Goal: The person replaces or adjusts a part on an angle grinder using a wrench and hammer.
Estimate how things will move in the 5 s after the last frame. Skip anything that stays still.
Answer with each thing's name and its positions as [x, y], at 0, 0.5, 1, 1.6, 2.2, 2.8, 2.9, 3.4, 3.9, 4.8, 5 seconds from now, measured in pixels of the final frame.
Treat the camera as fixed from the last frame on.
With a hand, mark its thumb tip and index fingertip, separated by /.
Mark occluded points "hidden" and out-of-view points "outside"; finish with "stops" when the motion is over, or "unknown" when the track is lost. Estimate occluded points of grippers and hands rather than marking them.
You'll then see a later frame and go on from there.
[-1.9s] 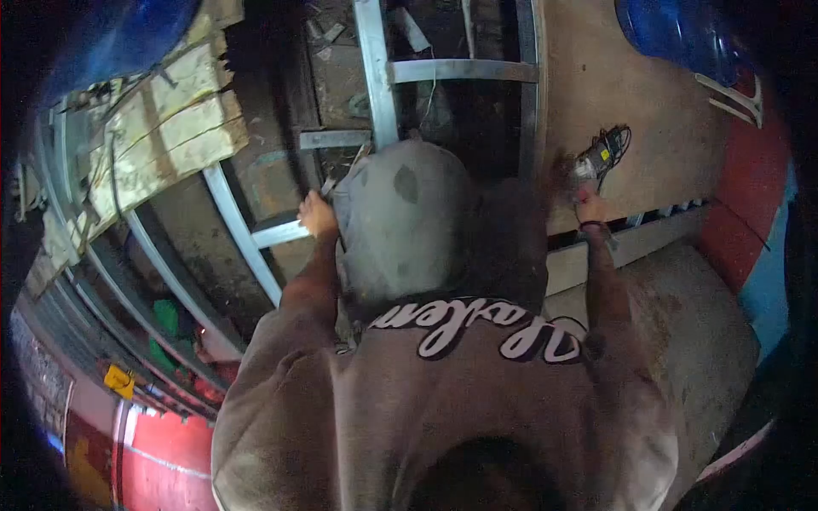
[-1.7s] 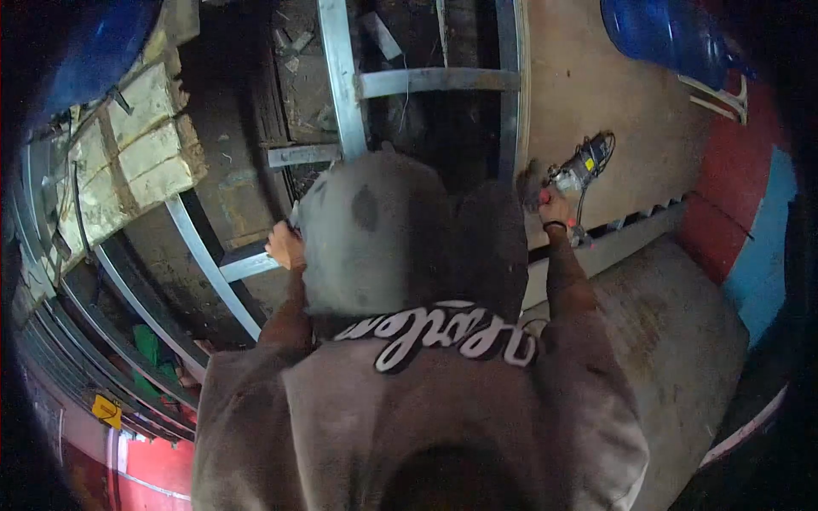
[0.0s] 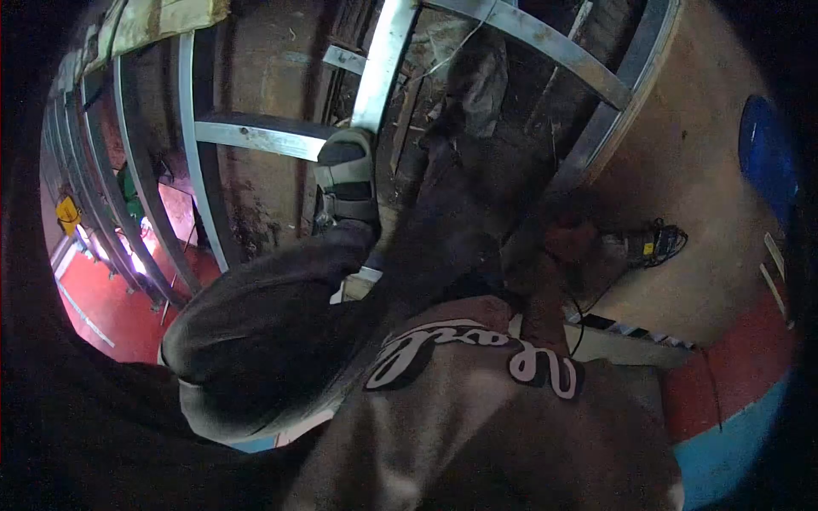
claw hammer with red handle: hidden [569, 230] [568, 229] [424, 84] [409, 69] [427, 88] [428, 89] [416, 55] [399, 56] [400, 55] [406, 62]
flat metal pin wrench: hidden [299, 86] [354, 56] [359, 48] [359, 49] [357, 53] [357, 54] [366, 47] [359, 47] [357, 50] [365, 50]

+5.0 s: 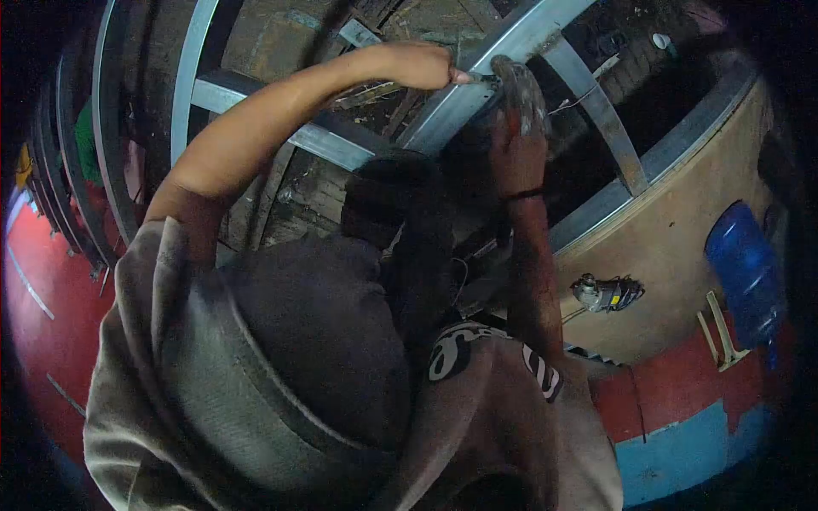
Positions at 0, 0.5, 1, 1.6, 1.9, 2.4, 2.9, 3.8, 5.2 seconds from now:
claw hammer with red handle: [514, 120] [545, 135] [517, 124] [545, 147] [560, 147] [511, 115] [576, 135] [560, 147] [522, 118]
left hand: [472, 80]/[433, 76] [473, 84]/[434, 79] [475, 84]/[438, 76] [474, 80]/[434, 75] [469, 81]/[440, 72] [474, 81]/[444, 71] [461, 80]/[436, 65] [468, 85]/[448, 69] [446, 77]/[448, 67]
right hand: [499, 117]/[510, 105] [520, 127]/[535, 105] [512, 120]/[533, 110] [521, 130]/[537, 112] [527, 132]/[542, 126] [493, 115]/[505, 111] [560, 113]/[573, 111] [558, 152]/[550, 130] [514, 130]/[517, 120]

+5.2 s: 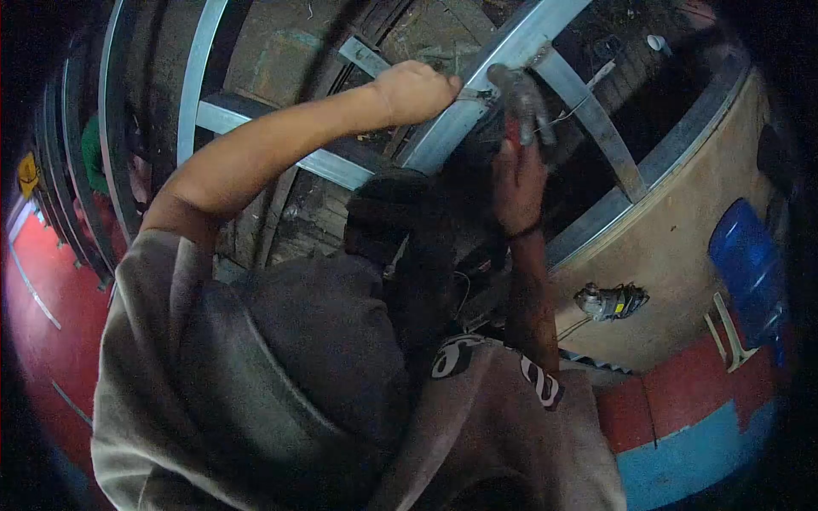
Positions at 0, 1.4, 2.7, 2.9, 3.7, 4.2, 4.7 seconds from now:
claw hammer with red handle: [514, 130] [548, 166] [540, 169] [561, 158] [542, 144] [523, 138] [539, 186]
right hand: [505, 143]/[510, 133] [525, 159]/[523, 142] [518, 181]/[518, 160] [553, 172]/[541, 157] [536, 156]/[526, 148] [512, 150]/[510, 147] [516, 182]/[508, 170]

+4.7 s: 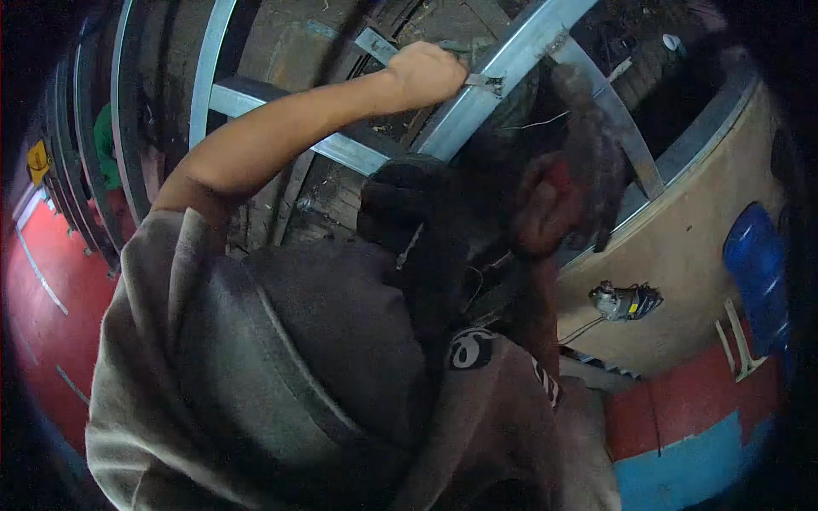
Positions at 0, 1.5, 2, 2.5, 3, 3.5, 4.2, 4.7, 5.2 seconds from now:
claw hammer with red handle: [557, 172] [573, 85] [640, 282] [572, 338] [576, 338] [581, 353] [582, 354] [578, 346] [566, 345]
flat metal pin wrench: [474, 80] hidden [409, 22] [596, 0] [653, 226] [644, 310] [634, 383] [542, 408] [587, 368]
left hand: [447, 77]/[444, 72] [334, 124]/[344, 138] [410, 24]/[406, 24] [585, 11]/outside [645, 234]/[653, 218] [661, 314]/[657, 304] [655, 382]/[646, 379] [538, 413]/[539, 409] [595, 365]/[604, 366]
right hand: [534, 166]/[525, 156] [562, 92]/[570, 74] [626, 276]/[638, 268] [568, 335]/[563, 344] [570, 311]/[564, 322] [576, 273]/[574, 288] [596, 292]/[593, 308] [577, 330]/[568, 343] [591, 356]/[597, 353]

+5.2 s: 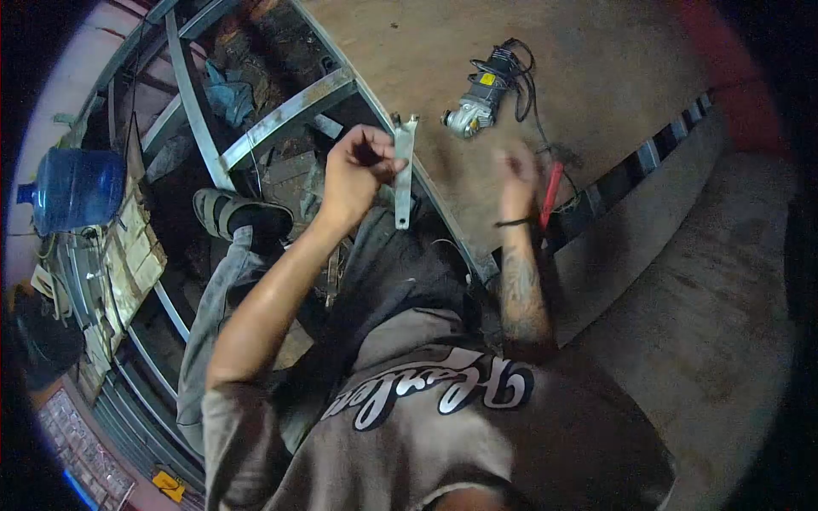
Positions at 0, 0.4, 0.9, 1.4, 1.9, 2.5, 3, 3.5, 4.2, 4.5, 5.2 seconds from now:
flat metal pin wrench: [403, 172] [346, 195] hidden hidden hidden hidden [400, 305] [233, 384] [198, 412] [202, 404] [204, 397]
corded angle grinder: [484, 92] [484, 92] [492, 97] [499, 175] [446, 261] [381, 289] [274, 330] [263, 382] [234, 403] stops
left hand: [400, 161]/[392, 147] [354, 197]/[348, 173] [343, 318]/[339, 295] [418, 364]/[375, 316] [437, 336]/[382, 274] [383, 374]/[309, 304] [236, 395]/[212, 330] [254, 424]/[225, 364] [221, 438]/[198, 390] [224, 435]/[199, 390] [232, 429]/[199, 394]
right hand: [501, 154]/[509, 143] [460, 114]/[465, 112] [470, 91]/[490, 86] [534, 178]/[488, 150] [468, 269]/[427, 237] [414, 297]/[403, 283] [387, 328]/[375, 312] [226, 402]/[228, 358] [199, 428]/[190, 394] [204, 420]/[194, 393] [218, 415]/[199, 389]

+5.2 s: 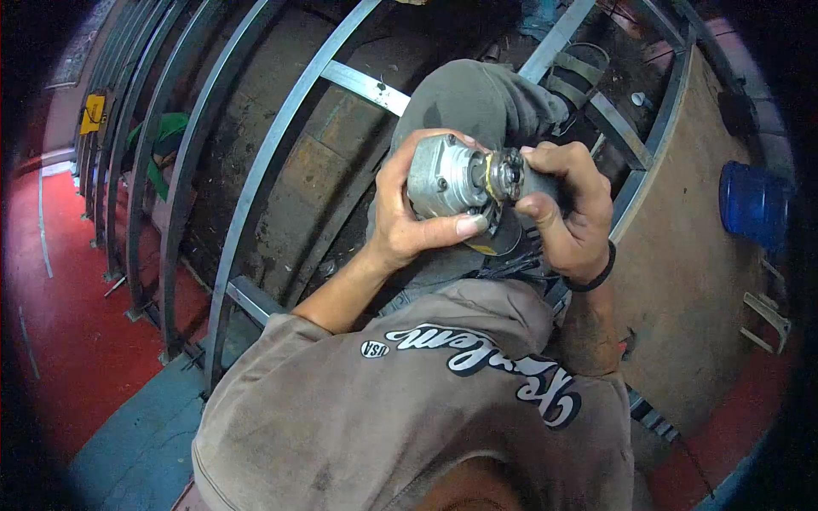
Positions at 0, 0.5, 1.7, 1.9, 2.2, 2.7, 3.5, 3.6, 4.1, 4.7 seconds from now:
flat metal pin wrench: [537, 183] [595, 206] [541, 204] [543, 214] [576, 175] [530, 168] [537, 167] [545, 171] [557, 168] [618, 199]
corded angle grinder: [473, 198] [564, 184] [511, 208] [504, 208] [503, 225] [502, 222] [509, 234] [514, 236] [528, 238] [597, 235]
left hand: [472, 227]/[464, 139] [595, 189]/[569, 135] [474, 206]/[473, 129] [434, 208]/[453, 137] [441, 226]/[473, 178] [435, 237]/[471, 217] [443, 229]/[477, 200] [452, 235]/[489, 205] [473, 238]/[510, 204] [547, 238]/[585, 226]
right hand: [509, 207]/[527, 162] [549, 234]/[579, 162] [492, 259]/[530, 161] [517, 243]/[531, 192] [558, 193]/[566, 156] [552, 189]/[533, 139] [546, 208]/[549, 170] [555, 213]/[556, 180] [575, 208]/[578, 181] [624, 241]/[637, 175]

